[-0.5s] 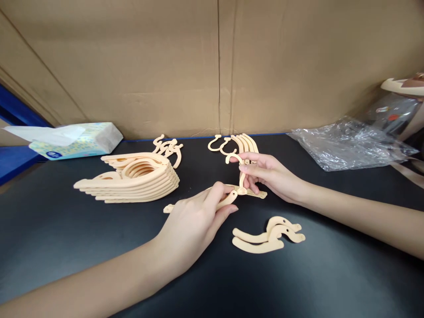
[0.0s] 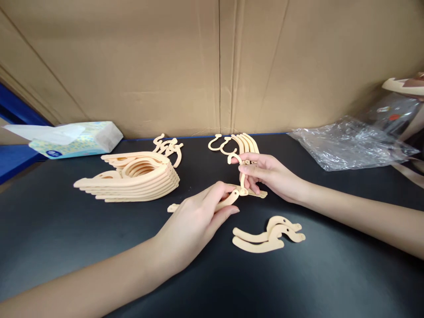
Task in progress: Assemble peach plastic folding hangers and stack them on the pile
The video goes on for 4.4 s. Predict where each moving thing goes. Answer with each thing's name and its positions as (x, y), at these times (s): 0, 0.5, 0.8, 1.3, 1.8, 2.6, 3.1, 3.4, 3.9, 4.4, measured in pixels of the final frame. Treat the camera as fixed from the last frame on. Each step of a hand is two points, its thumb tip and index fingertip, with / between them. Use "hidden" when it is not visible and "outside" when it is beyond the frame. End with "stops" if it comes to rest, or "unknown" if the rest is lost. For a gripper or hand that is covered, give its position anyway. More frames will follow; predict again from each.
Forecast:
left hand: (233, 208)/(237, 199) (231, 209)/(243, 186) (233, 209)/(252, 192) (233, 208)/(246, 195) (233, 207)/(243, 192) (230, 201)/(230, 194) (231, 204)/(234, 196) (231, 204)/(236, 196) (230, 207)/(243, 194) (231, 206)/(243, 196)
right hand: (236, 167)/(229, 164) (238, 167)/(229, 162) (236, 168)/(229, 165) (237, 167)/(230, 164) (237, 168)/(233, 168) (238, 169)/(233, 164) (239, 173)/(234, 167) (237, 176)/(234, 171) (236, 179)/(237, 175) (235, 179)/(239, 175)

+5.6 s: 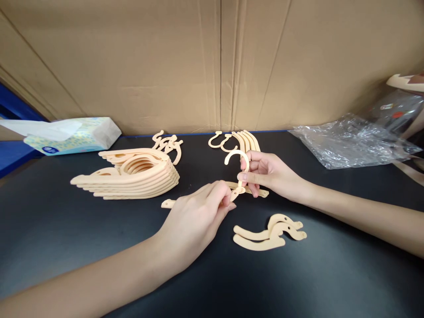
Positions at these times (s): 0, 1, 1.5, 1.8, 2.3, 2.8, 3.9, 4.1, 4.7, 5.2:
peach plastic hanger hook: (244, 156) (247, 159) (248, 156) (225, 154) (219, 152) (211, 153) (219, 158) stops
peach curved hanger arm: (205, 204) (205, 205) (208, 205) (198, 206) (195, 207) (188, 210) (188, 213) (189, 213) stops
peach curved hanger arm: (241, 188) (241, 188) (241, 188) (238, 189) (241, 178) (242, 189) (243, 188) (244, 188) (244, 191) (245, 194)
peach notched hanger end piece: (274, 240) (274, 240) (274, 240) (274, 240) (277, 256) (279, 260) stops
left hand: (227, 202)/(221, 211) (227, 201)/(220, 207) (227, 197)/(227, 190) (227, 190)/(228, 186) (228, 184)/(223, 180) (217, 170)/(215, 179) (222, 174)/(233, 176) (224, 174)/(233, 177) (227, 177)/(235, 182) (229, 179)/(236, 183)
right hand: (237, 179)/(248, 173) (236, 181)/(246, 174) (235, 178)/(239, 170) (231, 187)/(227, 166) (245, 177)/(230, 175) (233, 179)/(238, 185) (230, 193)/(244, 197) (230, 193)/(244, 194) (231, 195)/(247, 198) (232, 196)/(251, 200)

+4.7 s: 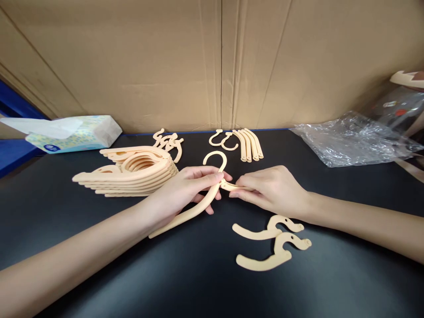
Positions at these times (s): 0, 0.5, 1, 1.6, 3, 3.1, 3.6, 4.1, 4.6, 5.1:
peach curved hanger arm: (189, 213) (191, 214) (193, 214) (193, 215) (194, 215) (194, 215) (194, 215) (194, 216) (201, 215) (214, 216)
peach curved hanger arm: (245, 189) (246, 192) (247, 192) (246, 192) (245, 169) (243, 163) (233, 162) stops
left hand: (228, 175)/(235, 179) (229, 177)/(237, 181) (230, 179)/(236, 180) (229, 180)/(236, 182) (230, 183)/(228, 198) (230, 183)/(227, 198) (229, 184)/(229, 197) (229, 183)/(229, 197) (233, 186)/(232, 202) (232, 188)/(237, 195)
right hand: (232, 193)/(247, 196) (232, 194)/(251, 198) (233, 194)/(253, 199) (233, 193)/(254, 200) (231, 187)/(236, 180) (232, 185)/(235, 179) (234, 182)/(235, 177) (232, 187)/(226, 177) (231, 188)/(228, 183) (234, 180)/(236, 180)

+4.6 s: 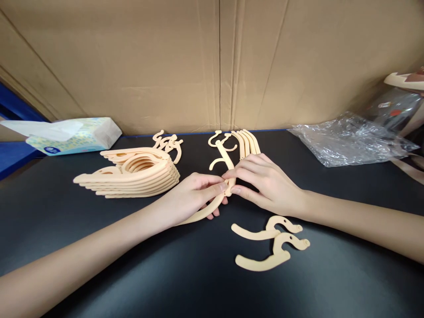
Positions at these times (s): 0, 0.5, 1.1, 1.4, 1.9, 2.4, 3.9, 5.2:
peach plastic hanger hook: (221, 161) (221, 164) (222, 171) (223, 174) (233, 176) (239, 176) (248, 187) (250, 190)
peach curved hanger arm: (200, 215) (214, 216) (229, 216) (233, 212) (245, 210) (248, 206) (253, 206) (253, 206)
peach curved hanger arm: (229, 163) (229, 162) (226, 166) (228, 168) (235, 168) (238, 168) (243, 180) (243, 181)
left hand: (232, 186)/(231, 202) (231, 188)/(236, 195) (231, 191)/(237, 197) (232, 190)/(236, 198) (241, 214)/(239, 210) (229, 219)/(249, 209) (232, 218)/(253, 203) (241, 226)/(234, 229)
right hand: (230, 188)/(227, 183) (233, 180)/(235, 180) (241, 177)/(238, 180) (243, 175)/(238, 180) (251, 176)/(242, 182) (259, 176)/(236, 173) (264, 176)/(260, 191) (263, 179)/(260, 193)

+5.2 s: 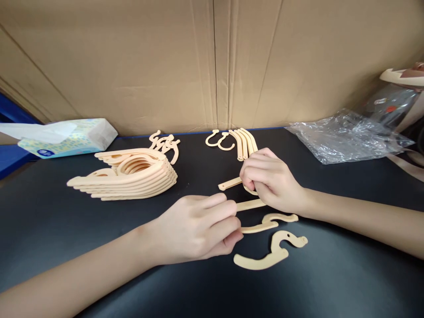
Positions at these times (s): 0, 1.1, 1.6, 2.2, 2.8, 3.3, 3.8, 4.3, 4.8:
peach curved hanger arm: (250, 205) (250, 205) (248, 205) (247, 205) (248, 204) (250, 212) (248, 219) stops
peach curved hanger arm: (240, 180) (240, 180) (240, 181) (240, 180) (241, 178) (245, 176) (246, 179) (250, 173) (250, 174)
peach notched hanger end piece: (265, 225) (228, 235) (198, 247) (199, 241) (200, 234) (199, 229) (203, 231) (204, 231) (206, 233)
left hand: (239, 226)/(233, 229) (242, 244)/(234, 235) (245, 250)/(212, 248) (228, 232)/(215, 232) (208, 223)/(212, 230) (207, 220)/(208, 231) (209, 222)/(212, 236) (215, 228)/(214, 237) (238, 229)/(217, 235)
right hand: (260, 177)/(258, 192) (257, 177)/(253, 192) (255, 177)/(251, 193) (256, 177)/(250, 193) (249, 190)/(246, 193) (254, 211)/(253, 213) (253, 219)/(252, 220) (257, 215)/(256, 218) (255, 215)/(261, 220)

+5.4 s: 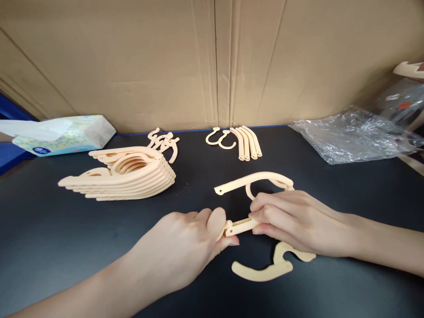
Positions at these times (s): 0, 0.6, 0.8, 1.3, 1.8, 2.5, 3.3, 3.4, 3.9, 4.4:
peach plastic hanger hook: (248, 189) (248, 195) (248, 195) (248, 194) (244, 192) (226, 186) (242, 225) (244, 225) (247, 190) (247, 183)
peach curved hanger arm: (252, 223) (253, 227) (253, 227) (253, 225) (251, 229) (247, 230) (258, 255) (260, 254) (261, 234) (255, 224)
peach curved hanger arm: (253, 178) (254, 184) (254, 184) (253, 182) (250, 181) (233, 173) (243, 209) (246, 208) (256, 179) (258, 174)
peach notched hanger end piece: (206, 238) hidden hidden hidden hidden (194, 250) (192, 242) (194, 240) (211, 208) (226, 197)
left hand: (239, 240)/(213, 243) (231, 235)/(209, 240) (231, 236)/(209, 242) (233, 238)/(210, 240) (234, 243)/(207, 248) (220, 247)/(201, 257) (220, 267)/(208, 273) (221, 266)/(210, 271) (214, 241)/(227, 245) (209, 220)/(231, 221)
right hand: (258, 225)/(267, 230) (259, 228)/(269, 234) (258, 228)/(269, 234) (258, 227)/(268, 232) (258, 232)/(262, 231) (264, 203)/(257, 208) (254, 215)/(253, 205) (254, 211)/(248, 203) (261, 183)/(261, 186) (260, 179)/(263, 181)

